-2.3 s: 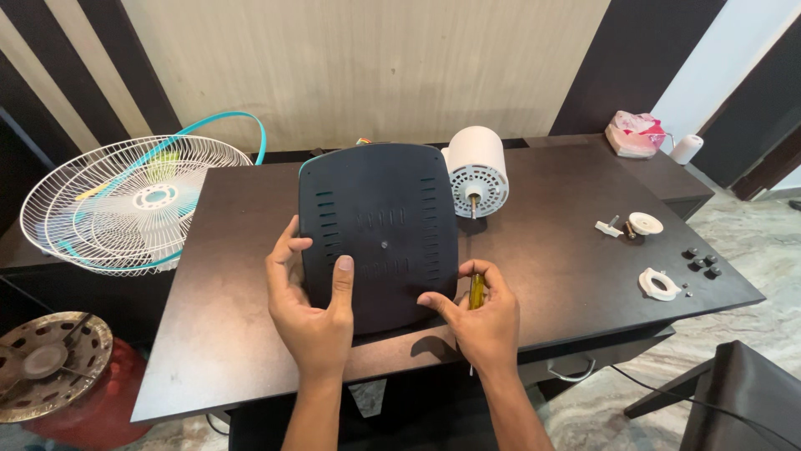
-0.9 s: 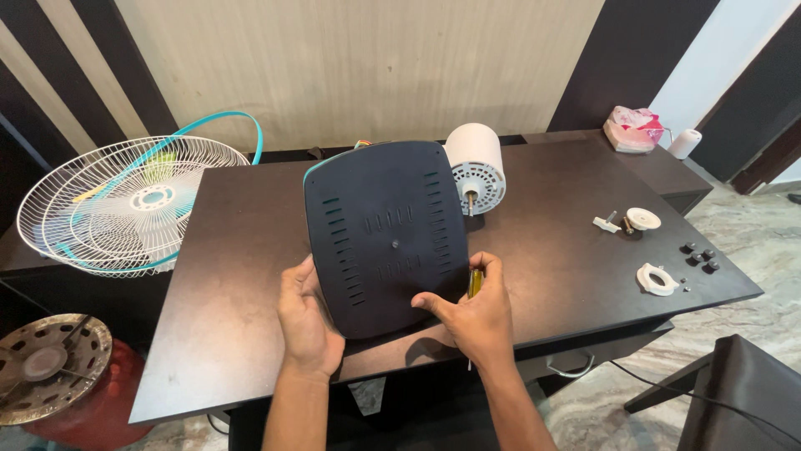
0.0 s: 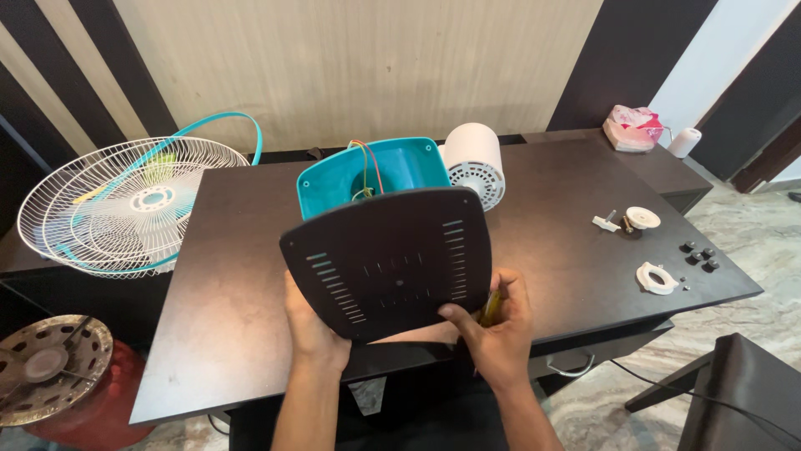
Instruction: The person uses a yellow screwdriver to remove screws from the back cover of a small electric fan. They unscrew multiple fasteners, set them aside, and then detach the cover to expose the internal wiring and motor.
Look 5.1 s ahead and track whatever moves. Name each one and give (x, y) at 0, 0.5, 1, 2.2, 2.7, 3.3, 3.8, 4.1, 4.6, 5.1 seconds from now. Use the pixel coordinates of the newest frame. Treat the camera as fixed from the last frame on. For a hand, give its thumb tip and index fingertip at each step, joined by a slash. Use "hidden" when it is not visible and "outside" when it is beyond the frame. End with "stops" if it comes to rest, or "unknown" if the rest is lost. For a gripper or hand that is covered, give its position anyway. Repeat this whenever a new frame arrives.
black vented base cover: (394, 267) (585, 212) (579, 125) (554, 168) (556, 174) stops
teal fan base with white motor: (376, 184) (380, 234) (383, 235) (379, 233) (369, 233) (372, 234) (377, 233) (375, 232) (383, 230) (382, 230)
yellow screwdriver: (489, 311) hidden hidden hidden hidden (551, 192) (563, 228) (474, 284) (459, 292) (437, 304)
left hand: (304, 266)/(328, 256) (299, 255)/(335, 235) (302, 249)/(332, 245) (301, 249)/(328, 249) (294, 249)/(320, 248) (309, 246)/(317, 248) (358, 261)/(324, 243) (374, 281)/(330, 243) (372, 298)/(348, 253) (372, 298)/(350, 252)
right hand: (438, 305)/(472, 281) (645, 292)/(694, 281) (603, 152)/(605, 149) (529, 197)/(540, 195) (521, 203)/(531, 201) (536, 182)/(545, 185) (608, 213)/(559, 203) (457, 274)/(460, 262) (437, 287)/(433, 281) (413, 294)/(416, 293)

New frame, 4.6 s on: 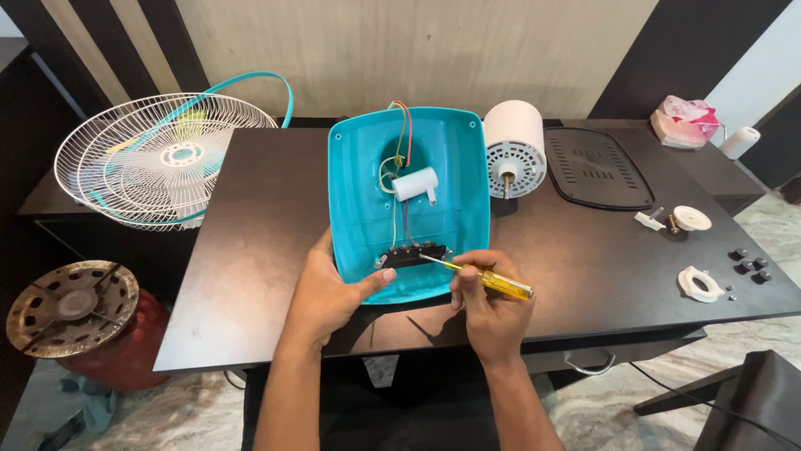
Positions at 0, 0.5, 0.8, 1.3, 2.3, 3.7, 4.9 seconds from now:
yellow screwdriver: (484, 278) (460, 288) (458, 293) (455, 291) (450, 288) stops
right hand: (462, 270)/(458, 263) (436, 275)/(439, 274) (435, 280)/(439, 279) (431, 279)/(436, 276) (421, 278)/(423, 271) stops

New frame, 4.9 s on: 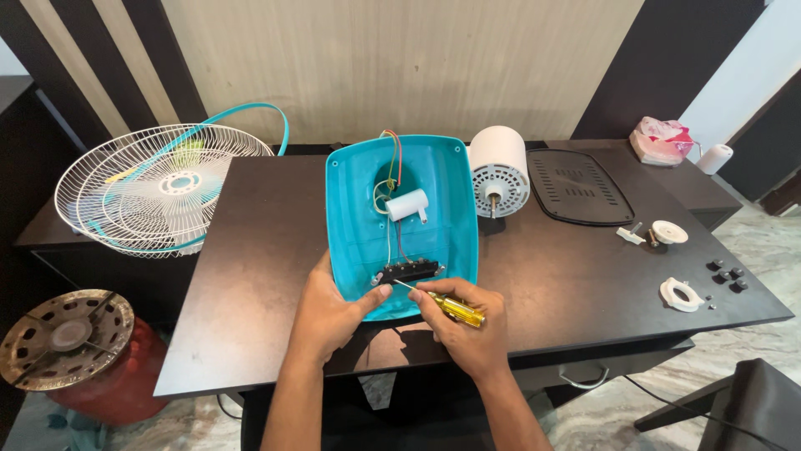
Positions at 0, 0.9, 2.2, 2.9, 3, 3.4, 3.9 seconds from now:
yellow screwdriver: (443, 302) (453, 302) (457, 296) (470, 295) (469, 294) (464, 299) (443, 300)
left hand: (389, 289)/(369, 247) (389, 290)/(369, 246) (390, 289)/(371, 247) (391, 289)/(371, 246) (393, 288)/(371, 244) (398, 289)/(371, 243) (380, 275)/(374, 253)
right hand: (418, 295)/(418, 289) (430, 289)/(427, 287) (438, 284)/(435, 284) (444, 280)/(444, 284) (444, 280)/(444, 283) (444, 293)/(450, 280) (426, 305)/(425, 287)

